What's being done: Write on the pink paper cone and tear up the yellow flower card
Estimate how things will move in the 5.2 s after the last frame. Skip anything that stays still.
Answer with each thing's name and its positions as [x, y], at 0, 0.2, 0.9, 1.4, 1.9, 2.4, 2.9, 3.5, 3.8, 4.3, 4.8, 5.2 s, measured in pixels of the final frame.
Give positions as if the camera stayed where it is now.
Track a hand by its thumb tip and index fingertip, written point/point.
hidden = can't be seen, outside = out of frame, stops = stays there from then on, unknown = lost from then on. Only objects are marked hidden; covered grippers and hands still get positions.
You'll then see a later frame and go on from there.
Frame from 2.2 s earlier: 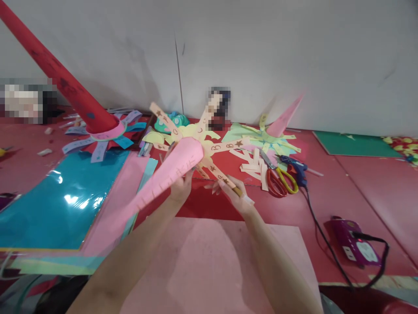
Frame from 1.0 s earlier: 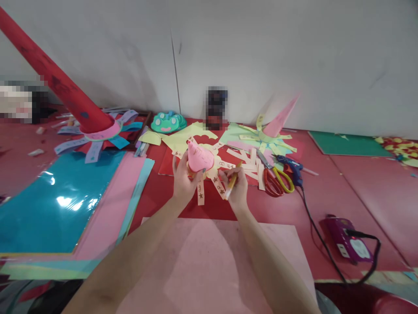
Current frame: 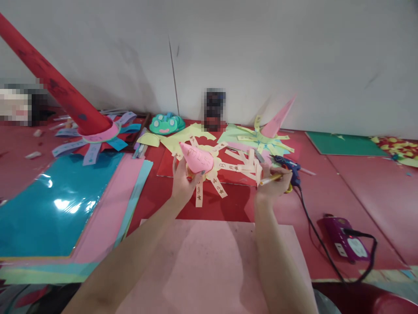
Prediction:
pink paper cone with strip base: [196, 159] [205, 156] [213, 158] [213, 156] [212, 155] [213, 156] [213, 156] [209, 153] stops
yellow marker pen: [272, 179] [271, 178] [248, 175] [235, 177] [235, 177] [236, 177] [235, 178] [226, 183] [229, 182] [234, 176] [236, 174] [239, 171]
left hand: [202, 170]/[192, 155] [205, 171]/[197, 153] [189, 173]/[190, 155] [187, 170]/[192, 156] [174, 158]/[176, 153] [189, 163]/[192, 154] [203, 173]/[205, 169] [202, 174]/[203, 170] [200, 174]/[199, 168] [193, 173]/[199, 165] stops
right hand: [267, 162]/[273, 170] [266, 164]/[273, 171] [244, 165]/[247, 168] [234, 171]/[234, 170] [234, 172]/[234, 169] [237, 174]/[236, 170] [236, 176]/[235, 171] [221, 174]/[222, 174] [226, 172]/[226, 172] [232, 171]/[235, 173] [233, 170]/[235, 171] [235, 167]/[237, 163]

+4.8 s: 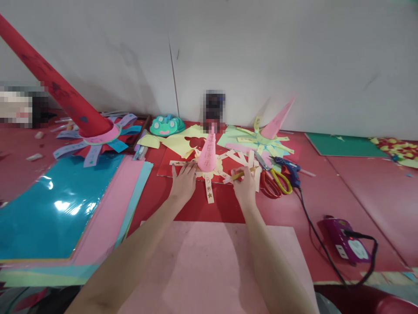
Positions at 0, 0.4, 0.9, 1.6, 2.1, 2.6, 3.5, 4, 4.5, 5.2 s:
pink paper cone with strip base: [208, 154] [208, 154] [208, 154] [208, 154] [208, 154] [208, 154] [210, 152] [238, 136] [216, 160] [257, 102]
yellow marker pen: [236, 175] [238, 172] [225, 180] [221, 180] [238, 173] [260, 172] [258, 176] stops
left hand: [192, 174]/[199, 165] [192, 174]/[200, 165] [192, 174]/[199, 165] [193, 174]/[198, 165] [193, 174]/[198, 166] [192, 174]/[197, 165] [181, 164]/[177, 150] [174, 162]/[172, 151] [177, 164]/[182, 154] [185, 168]/[188, 160]
right hand: [233, 172]/[235, 172] [235, 168]/[237, 165] [225, 175]/[222, 171] [226, 184]/[217, 173] [242, 176]/[240, 171] [258, 180]/[259, 174] [206, 161]/[210, 153] [230, 143]/[230, 140] [212, 169]/[217, 160] [244, 117]/[253, 109]

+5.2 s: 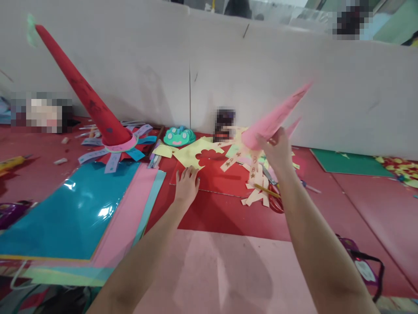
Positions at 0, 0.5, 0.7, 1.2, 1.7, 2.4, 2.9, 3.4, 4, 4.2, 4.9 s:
pink paper cone with strip base: [269, 124] [255, 143] stops
yellow card with flower cutout: [194, 152] [194, 152] [194, 152] [194, 152] [194, 153] [218, 179] [225, 185] [226, 191] [219, 186] stops
left hand: [197, 177]/[199, 170] [201, 181]/[200, 173] [200, 180]/[199, 172] [199, 181]/[197, 172] [201, 180]/[198, 169] [229, 201]/[234, 198] [202, 176]/[203, 170] [210, 179]/[209, 168] [208, 175]/[195, 158] [207, 175]/[189, 157] [199, 170]/[192, 161]
right hand: [257, 136]/[264, 129] [251, 146]/[259, 142] [251, 152]/[261, 145] [231, 190]/[231, 180] [231, 191]/[227, 186] [233, 188]/[225, 193] [245, 185]/[237, 178] [247, 186]/[240, 182] [241, 189]/[239, 184] [239, 187]/[237, 182] [234, 192]/[233, 186]

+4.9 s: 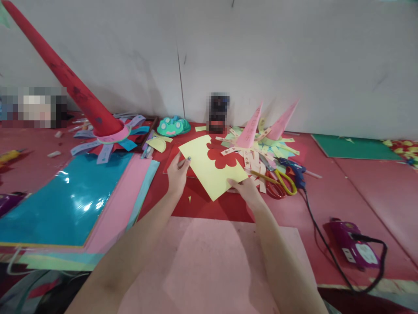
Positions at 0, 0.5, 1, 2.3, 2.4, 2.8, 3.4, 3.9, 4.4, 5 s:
yellow card with flower cutout: [212, 171] [214, 168] [218, 168] [216, 164] [216, 164] [217, 162] [215, 166] [217, 182] [213, 178] [212, 177]
left hand: [190, 158]/[184, 150] [191, 159]/[187, 154] [190, 161]/[187, 155] [191, 163]/[189, 156] [191, 164]/[189, 154] [191, 164]/[188, 153] [187, 159]/[188, 164] [184, 157]/[189, 157] [179, 157]/[176, 148] [211, 173]/[209, 157]
right hand: [228, 180]/[227, 173] [233, 173]/[233, 170] [241, 169]/[241, 168] [241, 171]/[246, 162] [241, 171]/[246, 162] [242, 171]/[247, 161] [242, 169]/[248, 161] [245, 167]/[244, 166] [246, 171]/[247, 168] [241, 172]/[240, 170]

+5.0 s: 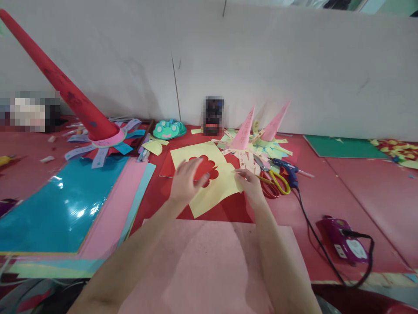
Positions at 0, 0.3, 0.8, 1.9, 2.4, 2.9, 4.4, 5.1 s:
yellow card with flower cutout: [208, 179] [204, 170] [202, 173] [215, 179] [232, 141] [213, 164] [207, 164] [202, 163]
left hand: [207, 175]/[204, 159] [215, 189]/[223, 177] [192, 185]/[209, 182] [178, 182]/[185, 179] [176, 140]/[179, 136] [175, 171]/[185, 172] [197, 181]/[205, 176] [186, 170]/[192, 162]
right hand: [236, 173]/[235, 171] [233, 174]/[232, 172] [228, 177]/[229, 163] [245, 192]/[240, 186] [273, 157]/[283, 142] [243, 182]/[239, 182] [259, 178]/[260, 176] [274, 177]/[277, 179]

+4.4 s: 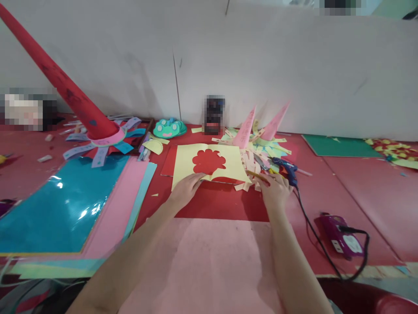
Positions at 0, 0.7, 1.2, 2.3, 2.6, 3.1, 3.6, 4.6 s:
yellow marker pen: [258, 176] [274, 176] [273, 177] hidden hidden hidden hidden hidden
left hand: [199, 180]/[207, 175] [188, 169]/[194, 161] [194, 185]/[205, 176] [197, 190]/[204, 177] [193, 188]/[204, 176] [193, 189]/[204, 176] [189, 184]/[203, 173] [179, 166]/[185, 169]
right hand: [260, 177]/[261, 175] [275, 176]/[278, 178] [274, 178]/[275, 176] [247, 179]/[242, 173] [249, 178]/[245, 173] [250, 179]/[244, 173] [239, 186]/[226, 181] [249, 169]/[244, 168]

